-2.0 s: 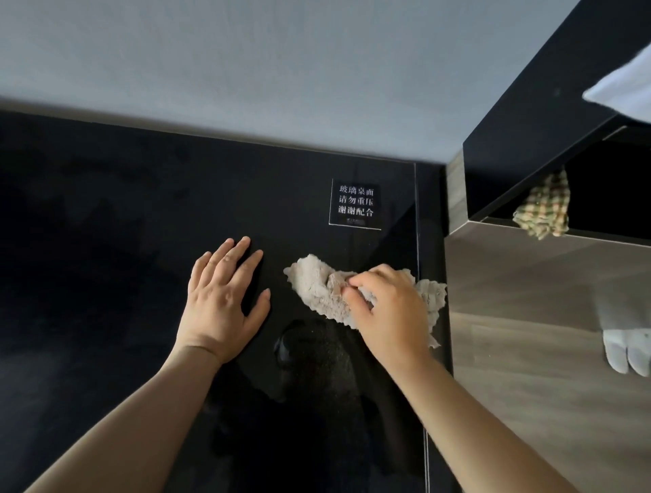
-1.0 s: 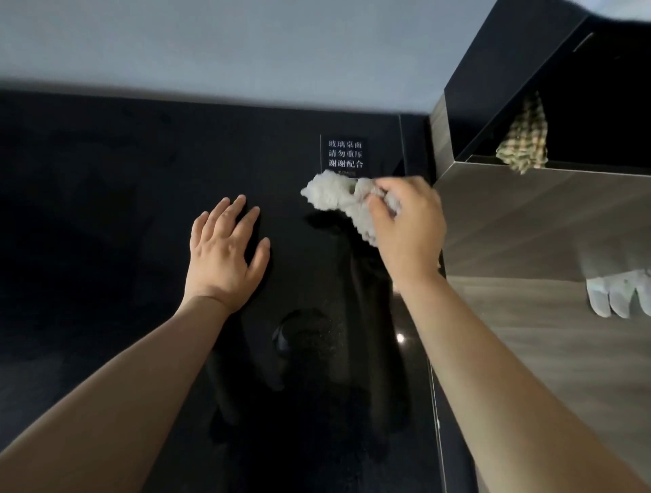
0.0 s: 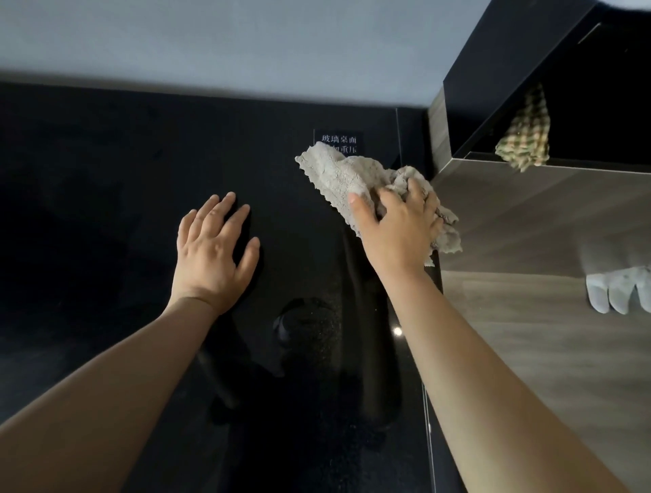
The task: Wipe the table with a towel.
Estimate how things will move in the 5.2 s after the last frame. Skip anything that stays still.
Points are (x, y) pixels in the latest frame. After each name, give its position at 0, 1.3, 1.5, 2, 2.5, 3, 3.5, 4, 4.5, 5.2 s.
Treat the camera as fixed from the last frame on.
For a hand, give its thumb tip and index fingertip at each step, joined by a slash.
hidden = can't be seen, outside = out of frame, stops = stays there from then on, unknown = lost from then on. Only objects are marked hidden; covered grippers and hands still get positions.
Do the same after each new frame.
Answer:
light gray towel with scalloped edges: (374, 193) (336, 312) (319, 418) (325, 375) (352, 385) outside (365, 411) (313, 467) (296, 282) (311, 112)
left hand: (255, 236)/(241, 207) (254, 240)/(240, 207) (248, 258)/(239, 223) (226, 412)/(214, 353) (224, 412)/(214, 352) (223, 411)/(213, 353) (222, 409)/(212, 351) (221, 415)/(213, 351) (176, 299)/(174, 261) (190, 214)/(179, 181)
right hand: (354, 197)/(375, 194) (328, 301)/(342, 301) (319, 400)/(333, 403) (325, 369)/(341, 358) (356, 376)/(369, 359) outside (370, 407)/(386, 394) (324, 463)/(340, 445) (309, 265)/(322, 255) (313, 100)/(331, 97)

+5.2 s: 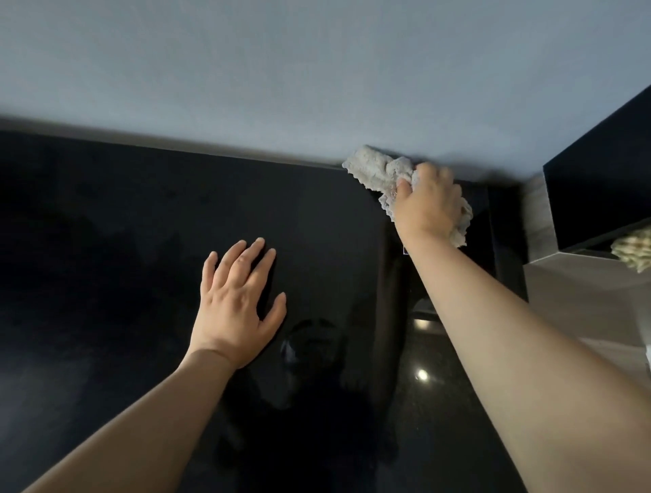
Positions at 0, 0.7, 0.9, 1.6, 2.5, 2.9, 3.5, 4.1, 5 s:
light gray towel with scalloped edges: (402, 188) (373, 266) (383, 220) (386, 273) (393, 304) (360, 446) outside outside outside
left hand: (281, 293)/(269, 253) (280, 292)/(267, 255) (279, 293)/(268, 255) (283, 293)/(268, 253) (283, 292)/(268, 252) (279, 306)/(270, 262) (241, 472)/(245, 403) (241, 479)/(243, 406) (237, 472)/(238, 414)
right hand: (408, 179)/(423, 175) (383, 253)/(390, 235) (386, 213)/(397, 200) (390, 267)/(399, 258) (379, 296)/(400, 290) (356, 432)/(367, 418) outside outside outside

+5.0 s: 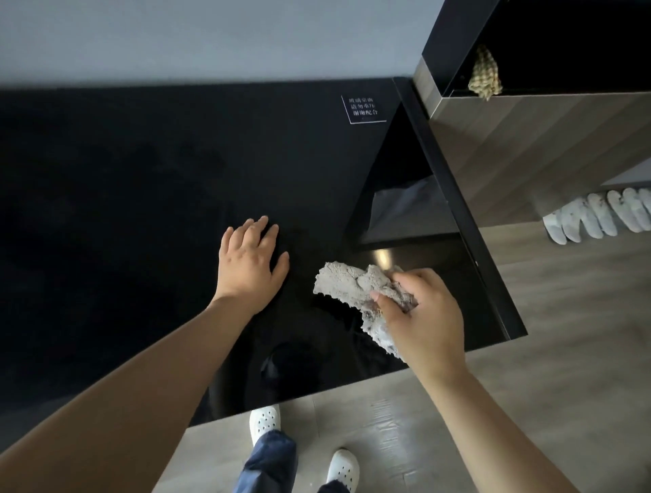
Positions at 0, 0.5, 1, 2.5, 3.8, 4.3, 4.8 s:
light gray towel with scalloped edges: (371, 298) (322, 176) (309, 95) (277, 88) (277, 111) (285, 124) (284, 147)
left hand: (284, 252)/(272, 230) (230, 189)/(218, 170) (230, 169)/(211, 152) stops
right hand: (378, 294)/(382, 277) (327, 170)/(332, 164) (316, 70)/(321, 71) (268, 68)/(282, 58) (268, 93)/(277, 93) (275, 100)/(285, 106) (278, 131)/(288, 137)

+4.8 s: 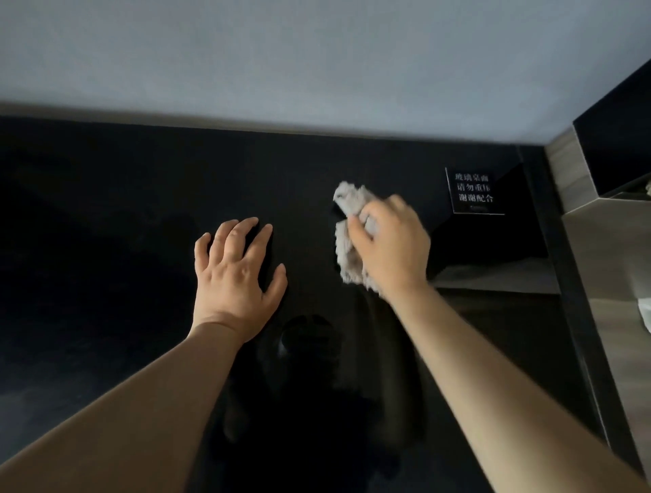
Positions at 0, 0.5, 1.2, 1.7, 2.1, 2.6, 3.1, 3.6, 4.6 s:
light gray towel with scalloped edges: (359, 239) (394, 249) (384, 474) outside outside outside outside (338, 285) (304, 257)
left hand: (279, 264)/(263, 230) (280, 264)/(262, 229) (263, 428)/(264, 382) (255, 478)/(248, 418) (256, 472)/(247, 419) (258, 477)/(248, 418) (201, 390)/(200, 351) (218, 283)/(203, 245) (216, 280)/(204, 245)
right hand: (354, 218)/(366, 225) (397, 214)/(403, 222) (386, 430)/(393, 443) outside outside outside (364, 476)/outside (338, 232)/(352, 253) (278, 234)/(288, 235)

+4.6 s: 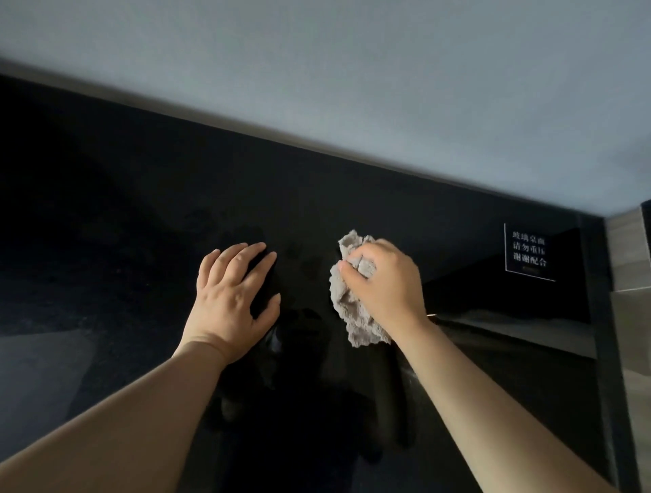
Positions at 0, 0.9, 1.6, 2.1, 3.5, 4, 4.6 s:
light gray towel with scalloped edges: (361, 289) (352, 293) (366, 181) (351, 315) outside outside outside
left hand: (277, 293)/(269, 256) (277, 294)/(269, 258) (276, 294)/(270, 257) (275, 293)/(268, 257) (265, 336)/(268, 298) (220, 478)/(229, 410) (222, 479)/(228, 409)
right hand: (342, 262)/(349, 264) (347, 268)/(356, 269) (368, 155)/(380, 158) (350, 283)/(364, 303) (311, 478)/(318, 464) outside outside

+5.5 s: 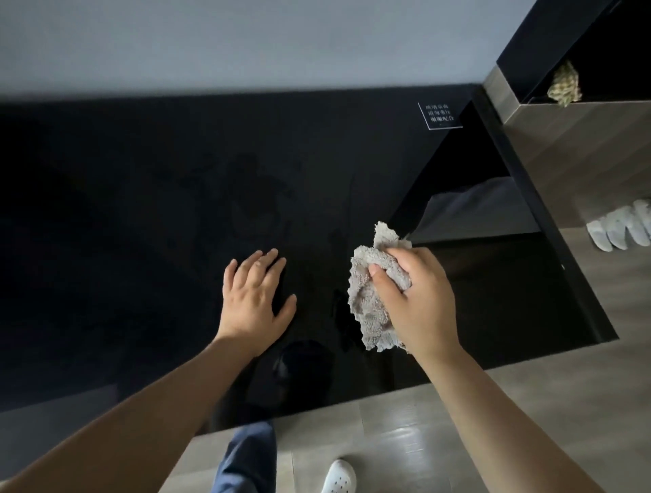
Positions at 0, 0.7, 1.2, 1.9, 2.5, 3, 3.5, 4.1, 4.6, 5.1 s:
light gray towel with scalloped edges: (380, 289) (316, 130) (289, 113) (305, 157) (312, 187) (324, 207) (316, 275) (320, 355) (338, 392) (321, 309)
left hand: (293, 295)/(280, 266) (250, 182)/(239, 161) (248, 184)/(240, 163) (247, 182)/(240, 163) (246, 181)/(238, 161) (246, 182)/(238, 158) (248, 261)/(247, 241) (253, 298)/(250, 269) (252, 299)/(249, 269) (241, 274)/(239, 256)
right hand: (374, 265)/(381, 248) (311, 110)/(320, 98) (283, 98)/(298, 97) (301, 141)/(317, 138) (310, 171)/(325, 167) (324, 189)/(340, 185) (318, 254)/(335, 251) (323, 329)/(335, 326) (341, 367)/(353, 365) (321, 272)/(338, 270)

